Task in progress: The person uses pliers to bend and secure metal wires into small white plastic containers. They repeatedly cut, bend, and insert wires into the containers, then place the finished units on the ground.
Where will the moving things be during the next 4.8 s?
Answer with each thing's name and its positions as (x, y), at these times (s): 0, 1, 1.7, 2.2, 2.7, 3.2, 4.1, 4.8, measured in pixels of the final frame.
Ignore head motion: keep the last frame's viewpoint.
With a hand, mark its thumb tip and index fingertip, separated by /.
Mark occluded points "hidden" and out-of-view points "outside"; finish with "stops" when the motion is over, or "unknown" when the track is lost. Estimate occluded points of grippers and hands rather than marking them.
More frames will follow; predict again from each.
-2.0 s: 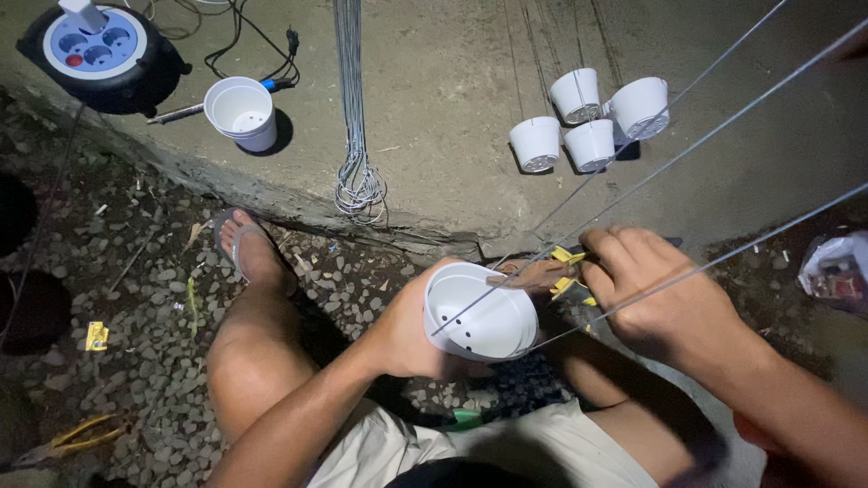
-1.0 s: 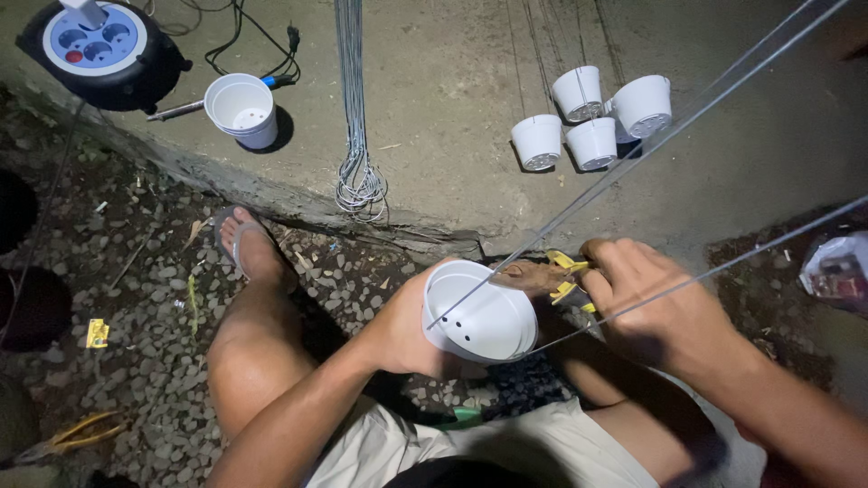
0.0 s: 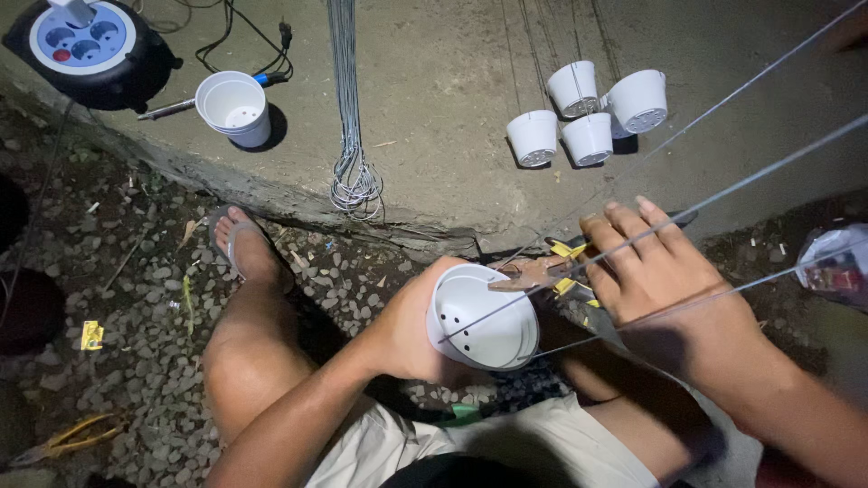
white plastic pot with hanging wires: (483, 317) (480, 317) (480, 318) (480, 318) (480, 318) (479, 313) (427, 318) (434, 295)
rusty pliers with yellow-black handles: (563, 270) (559, 275) (557, 280) (556, 281) (556, 281) (552, 277) (747, 373) (709, 413)
left hand: (481, 380)/(486, 280) (478, 379)/(483, 283) (475, 382)/(484, 288) (476, 383)/(486, 287) (481, 387)/(488, 289) (481, 368)/(485, 280) (388, 369)/(440, 289) (420, 341)/(447, 267)
right hand: (605, 295)/(590, 251) (603, 305)/(587, 268) (605, 305)/(593, 276) (608, 308)/(593, 273) (609, 298)/(594, 279) (587, 297)/(580, 273) (718, 369)/(725, 378) (696, 402)/(675, 405)

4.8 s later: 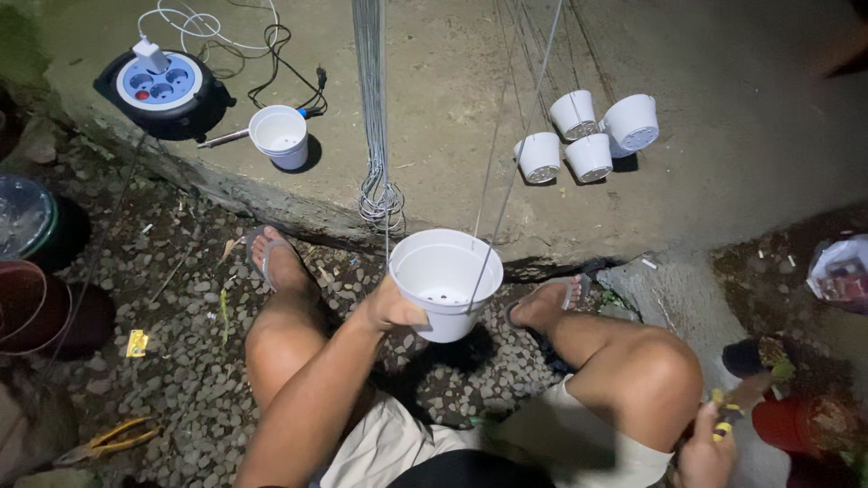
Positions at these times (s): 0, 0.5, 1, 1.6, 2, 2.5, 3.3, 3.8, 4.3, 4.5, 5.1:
white plastic pot with hanging wires: (445, 282) (458, 263) (481, 228) (471, 210) (479, 221) (477, 223) (480, 238) (482, 241) (485, 244) (485, 246) (477, 241)
rusty pliers with yellow-black handles: (728, 411) (748, 275) (541, 171) (571, 186) (564, 179) (565, 184) (541, 203) (535, 206) (539, 213) (540, 209) (535, 206)
left hand: (432, 321)/(456, 259) (449, 305)/(454, 217) (469, 270)/(455, 182) (507, 261)/(427, 172) (497, 268)/(463, 184) (512, 270)/(470, 192) (508, 280)/(464, 206) (509, 283)/(468, 207) (511, 288)/(472, 212) (509, 289)/(473, 214) (502, 282)/(469, 214)
right hand: (714, 400)/(693, 405) (704, 292)/(681, 286) (537, 192)/(500, 186) (537, 216)/(525, 203) (540, 212)/(520, 203) (529, 220)/(522, 205) (563, 210)/(575, 198) (558, 217)/(572, 199) (563, 223)/(581, 209) (567, 217)/(580, 201) (570, 217)/(571, 202)

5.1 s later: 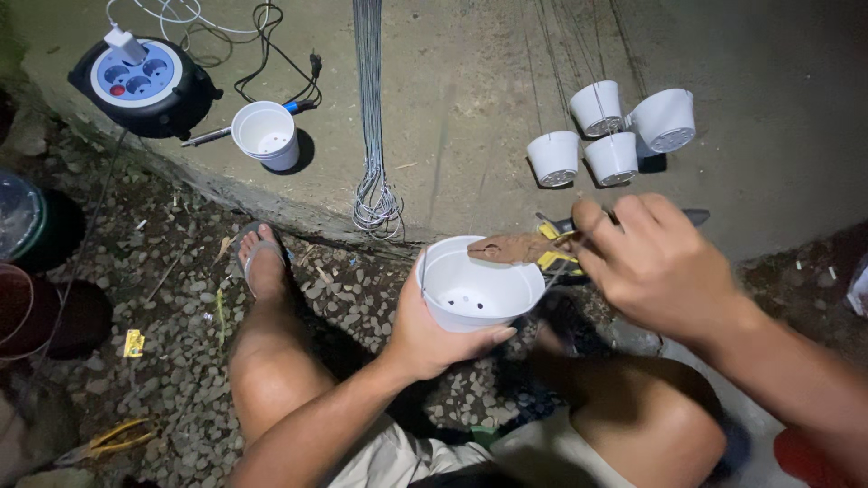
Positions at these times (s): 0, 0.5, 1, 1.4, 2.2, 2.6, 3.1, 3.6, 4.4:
white plastic pot with hanging wires: (480, 283) (483, 292) (485, 286) (484, 285) (495, 301) (497, 301) (494, 309) (494, 307) (495, 300)
rusty pliers with yellow-black handles: (551, 245) (560, 245) (553, 247) (553, 243) (569, 262) (565, 257) (589, 260) (571, 259) (560, 251)
left hand: (507, 336)/(473, 248) (500, 334)/(487, 260) (507, 333)/(481, 252) (505, 333)/(482, 251) (506, 359)/(491, 255) (503, 358)/(494, 259) (506, 375)/(492, 267) (513, 365)/(490, 265) (515, 361)/(482, 255)
right hand: (592, 263)/(595, 243) (607, 252)/(595, 236) (592, 260)/(580, 244) (601, 260)/(586, 238) (600, 273)/(615, 263) (606, 273)/(607, 252) (633, 262)/(615, 241) (603, 263)/(594, 224) (594, 268)/(584, 230)

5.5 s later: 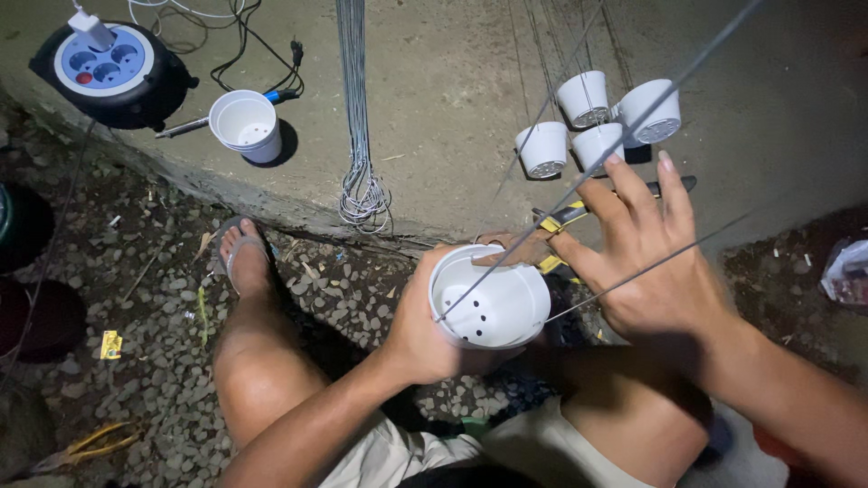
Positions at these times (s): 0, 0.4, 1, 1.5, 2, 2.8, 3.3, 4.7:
white plastic pot with hanging wires: (488, 297) (489, 296) (489, 298) (489, 297) (491, 299) (490, 300) (492, 302) (461, 280)
rusty pliers with yellow-black handles: (548, 244) (549, 242) (550, 243) (552, 247) (558, 247) (558, 249) (557, 250) (556, 219)
left hand: (507, 350)/(475, 251) (511, 348)/(477, 253) (507, 350)/(478, 256) (508, 348)/(481, 256) (507, 350)/(481, 260) (503, 350)/(477, 262) (510, 359)/(480, 263) (470, 343)/(456, 243)
right hand: (585, 267)/(556, 234) (588, 266)/(556, 236) (593, 269)/(558, 239) (582, 264)/(561, 238) (583, 266)/(566, 241) (590, 268)/(578, 249) (601, 266)/(578, 249) (561, 260)/(521, 225)

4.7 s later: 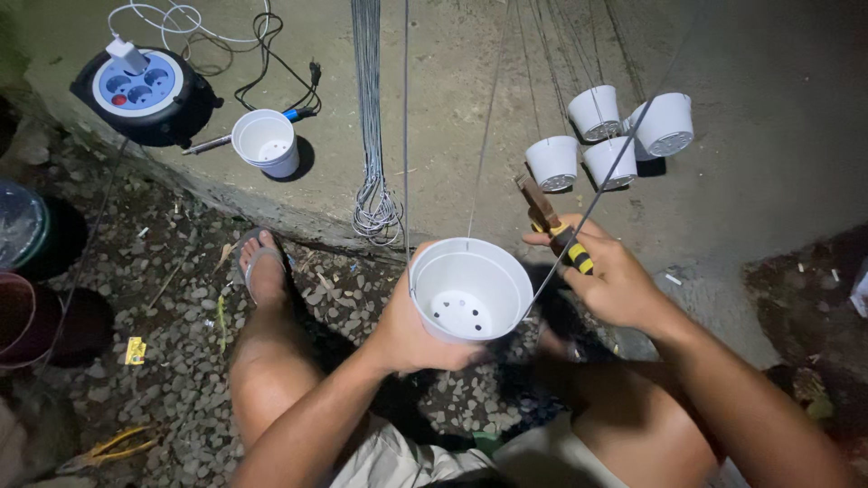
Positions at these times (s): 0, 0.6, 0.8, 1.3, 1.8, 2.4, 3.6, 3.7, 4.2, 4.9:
white plastic pot with hanging wires: (469, 290) (448, 238) (446, 231) (441, 223) (491, 237) (484, 257) (441, 244) (441, 244) (447, 249) (457, 247)
rusty pliers with yellow-black handles: (556, 230) (502, 211) (494, 194) (492, 185) stops
left hand: (478, 352)/(464, 254) (490, 278)/(409, 199) (484, 271)/(407, 197) (473, 250)/(390, 194) (502, 292)/(422, 230) (448, 266)/(412, 199) (479, 266)/(399, 197) (477, 263)/(399, 198) (483, 268)/(414, 202) (490, 284)/(418, 194)
right hand: (570, 271)/(529, 236) (504, 230)/(513, 216) (487, 214)/(500, 203) (502, 182)/(478, 171) (500, 266)/(489, 178) (497, 293)/(474, 200) (457, 267)/(456, 252) (457, 266)/(457, 251) (446, 271)/(458, 255) (505, 275)/(522, 234)

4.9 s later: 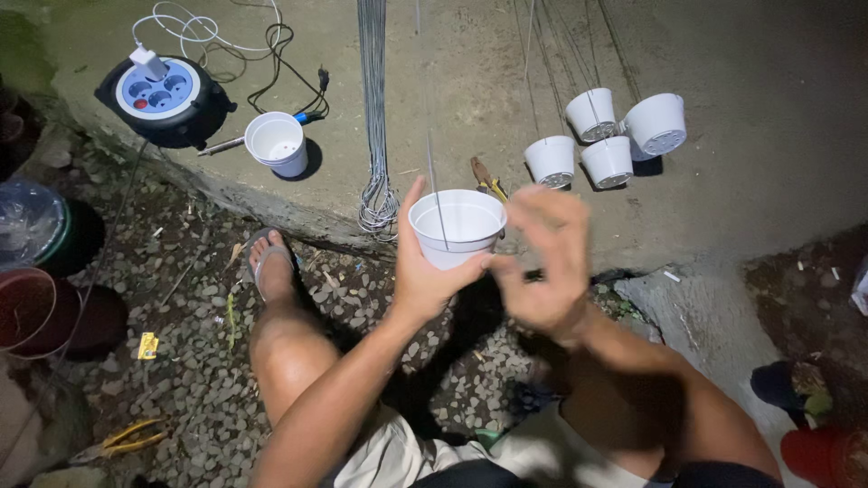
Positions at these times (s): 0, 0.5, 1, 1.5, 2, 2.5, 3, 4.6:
white plastic pot with hanging wires: (457, 228) (473, 239) (483, 236) (469, 281) (481, 318) (497, 324) (507, 298) (501, 299)
left hand: (488, 261)/(420, 180) (502, 280)/(435, 193) (503, 268)/(445, 198) (480, 147)/(439, 64) outside outside outside/(544, 15) outside
right hand: (500, 246)/(514, 205) (517, 190)/(537, 108) (506, 192)/(589, 89) (470, 226)/(514, 150) (451, 275)/(467, 217) (475, 215)/(473, 183) (462, 212)/(475, 213) (460, 203)/(465, 228)

